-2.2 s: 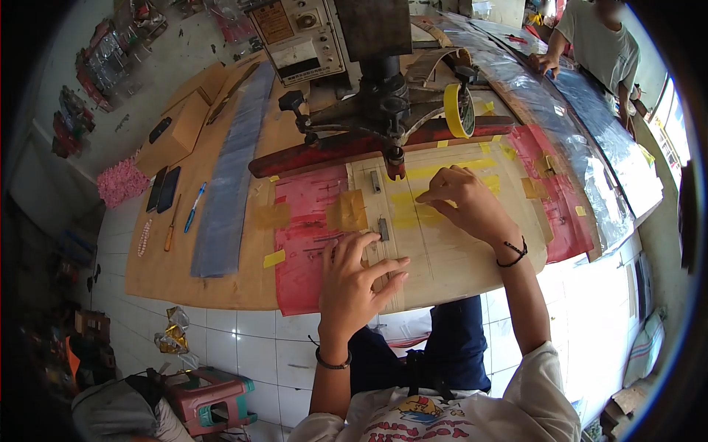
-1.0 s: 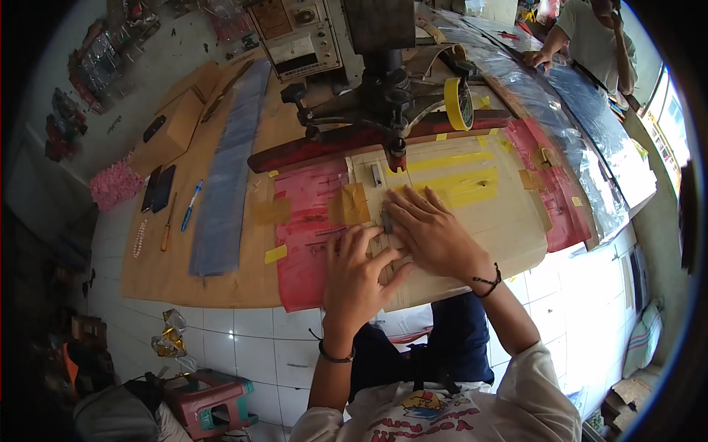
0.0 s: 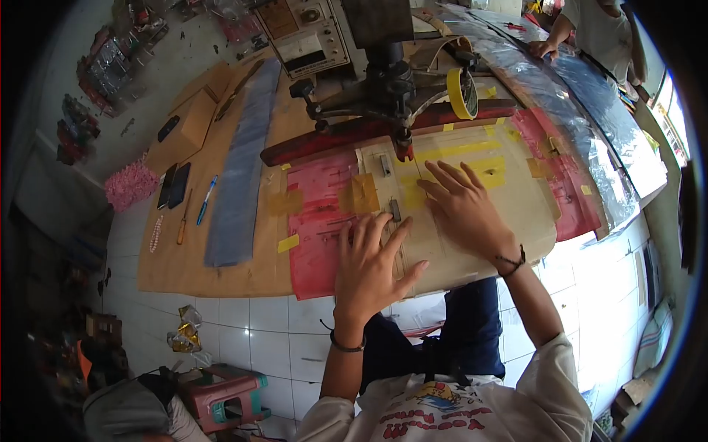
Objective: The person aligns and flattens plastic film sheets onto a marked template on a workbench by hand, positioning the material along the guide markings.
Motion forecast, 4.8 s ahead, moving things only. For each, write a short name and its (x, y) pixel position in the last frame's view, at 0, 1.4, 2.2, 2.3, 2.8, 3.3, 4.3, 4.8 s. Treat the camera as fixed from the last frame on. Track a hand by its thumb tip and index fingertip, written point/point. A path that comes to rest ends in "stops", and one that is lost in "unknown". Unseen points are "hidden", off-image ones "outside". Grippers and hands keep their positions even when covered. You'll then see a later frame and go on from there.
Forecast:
left hand: (423, 263)/(407, 222) (421, 264)/(421, 239) stops
right hand: (427, 211)/(419, 185) (421, 216)/(418, 181) (441, 217)/(436, 191) (450, 219)/(446, 194) stops

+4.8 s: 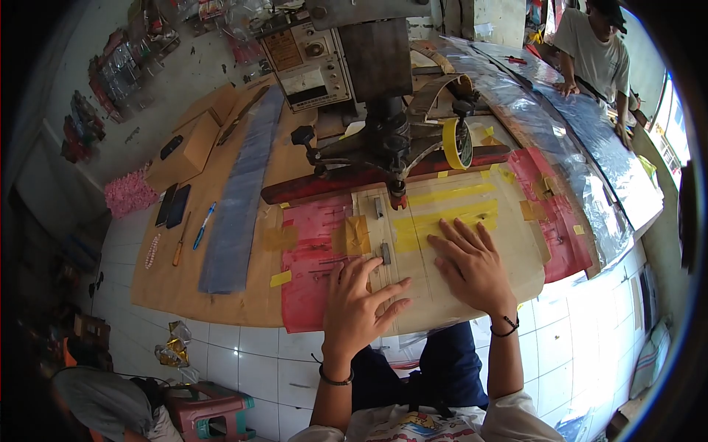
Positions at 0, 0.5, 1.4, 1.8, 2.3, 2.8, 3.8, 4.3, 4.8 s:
left hand: (408, 302)/(405, 281) (406, 300)/(404, 281) (382, 316)/(383, 295) (381, 316)/(383, 295) (381, 316)/(383, 295) (382, 316)/(383, 295) stops
right hand: (440, 261)/(435, 238) (450, 257)/(450, 248) (397, 366)/(399, 363) (401, 365)/(400, 364) (407, 368)/(404, 366) (405, 368)/(404, 366) (403, 364)/(402, 361) (400, 356)/(400, 354) (408, 385)/(400, 379)

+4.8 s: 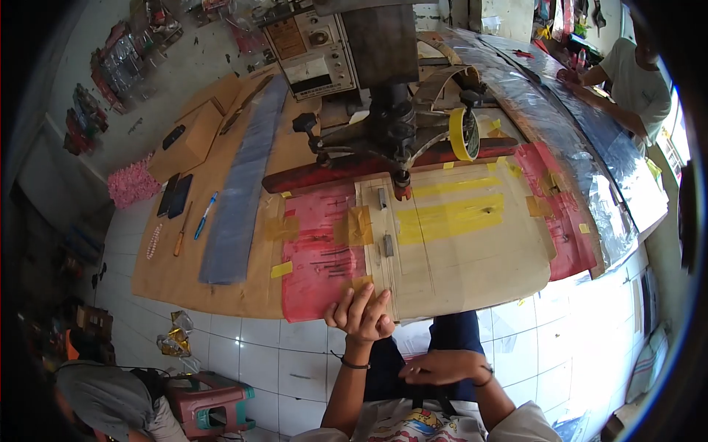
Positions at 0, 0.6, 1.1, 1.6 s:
left hand: (386, 315)/(386, 289) (386, 315)/(387, 290) (387, 311)/(386, 292) (448, 271)/(444, 239)
right hand: (408, 380)/(400, 374) (419, 259)/(418, 226) (439, 280)/(445, 245) (437, 330)/(452, 317)

